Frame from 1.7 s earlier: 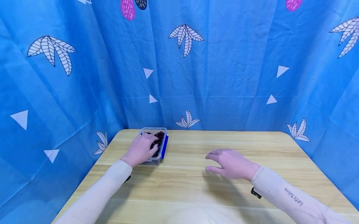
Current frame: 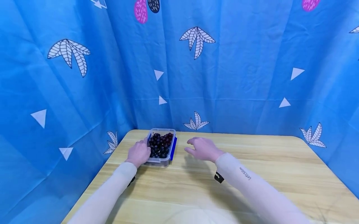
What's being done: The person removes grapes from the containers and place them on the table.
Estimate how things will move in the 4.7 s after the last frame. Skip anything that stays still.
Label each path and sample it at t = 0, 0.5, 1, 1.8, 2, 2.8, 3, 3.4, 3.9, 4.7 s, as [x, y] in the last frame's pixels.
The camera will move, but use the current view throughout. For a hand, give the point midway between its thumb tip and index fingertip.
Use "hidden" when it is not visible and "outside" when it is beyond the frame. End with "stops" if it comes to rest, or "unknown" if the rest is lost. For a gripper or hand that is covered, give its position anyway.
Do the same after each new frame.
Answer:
clear plastic container with blue clips: [160, 147] [160, 148] [160, 148] [164, 150] [165, 151] [178, 155] [180, 156] [185, 156] [189, 158] [192, 159]
bunch of black grapes: [159, 152] [159, 152] [159, 152] [162, 155] [164, 155] [176, 160] [179, 161] [184, 162] [188, 164] [192, 166]
bunch of dark red grapes: [168, 139] [168, 139] [168, 139] [172, 141] [173, 142] [187, 147] [190, 147] [194, 149] [199, 151] [200, 151]
left hand: [145, 143] [145, 142] [145, 143] [148, 144] [149, 146] [162, 147] [166, 146] [170, 148] [174, 149] [177, 150]
right hand: [183, 147] [171, 141] [168, 141] [172, 143] [174, 144] [187, 148] [190, 148] [194, 150] [199, 152] [202, 153]

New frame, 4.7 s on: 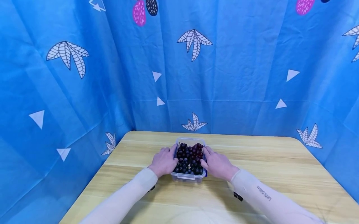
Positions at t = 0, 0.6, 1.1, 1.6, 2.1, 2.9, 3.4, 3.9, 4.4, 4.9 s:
right hand: [200, 154] [200, 155] [199, 154] [191, 157] [182, 166] [177, 169] stops

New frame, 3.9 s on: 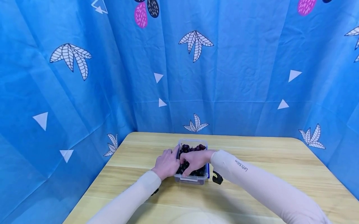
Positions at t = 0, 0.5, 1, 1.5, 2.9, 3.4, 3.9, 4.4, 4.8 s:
bunch of black grapes: [194, 170] [194, 169] [194, 170] [193, 168] [194, 157] [199, 150] [210, 149] [218, 157] [220, 161]
right hand: [180, 171] [180, 170] [181, 169] [182, 166] [189, 148] [199, 142] [211, 142] [219, 149] [220, 153]

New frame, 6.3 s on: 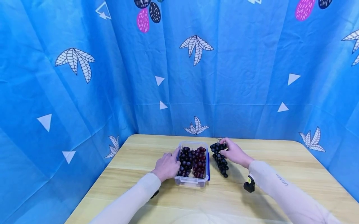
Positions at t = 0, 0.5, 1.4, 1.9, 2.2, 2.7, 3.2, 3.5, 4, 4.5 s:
right hand: [218, 148] [218, 148] [217, 149] [218, 152] [217, 151] [216, 153] [215, 157] [217, 155] [218, 154] [216, 157]

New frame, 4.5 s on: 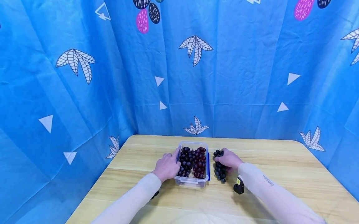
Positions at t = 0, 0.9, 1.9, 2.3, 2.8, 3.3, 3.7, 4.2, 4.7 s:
right hand: [216, 157] [213, 154] [216, 157] [216, 154] [208, 149] [196, 147] [189, 147] [188, 148] [189, 152]

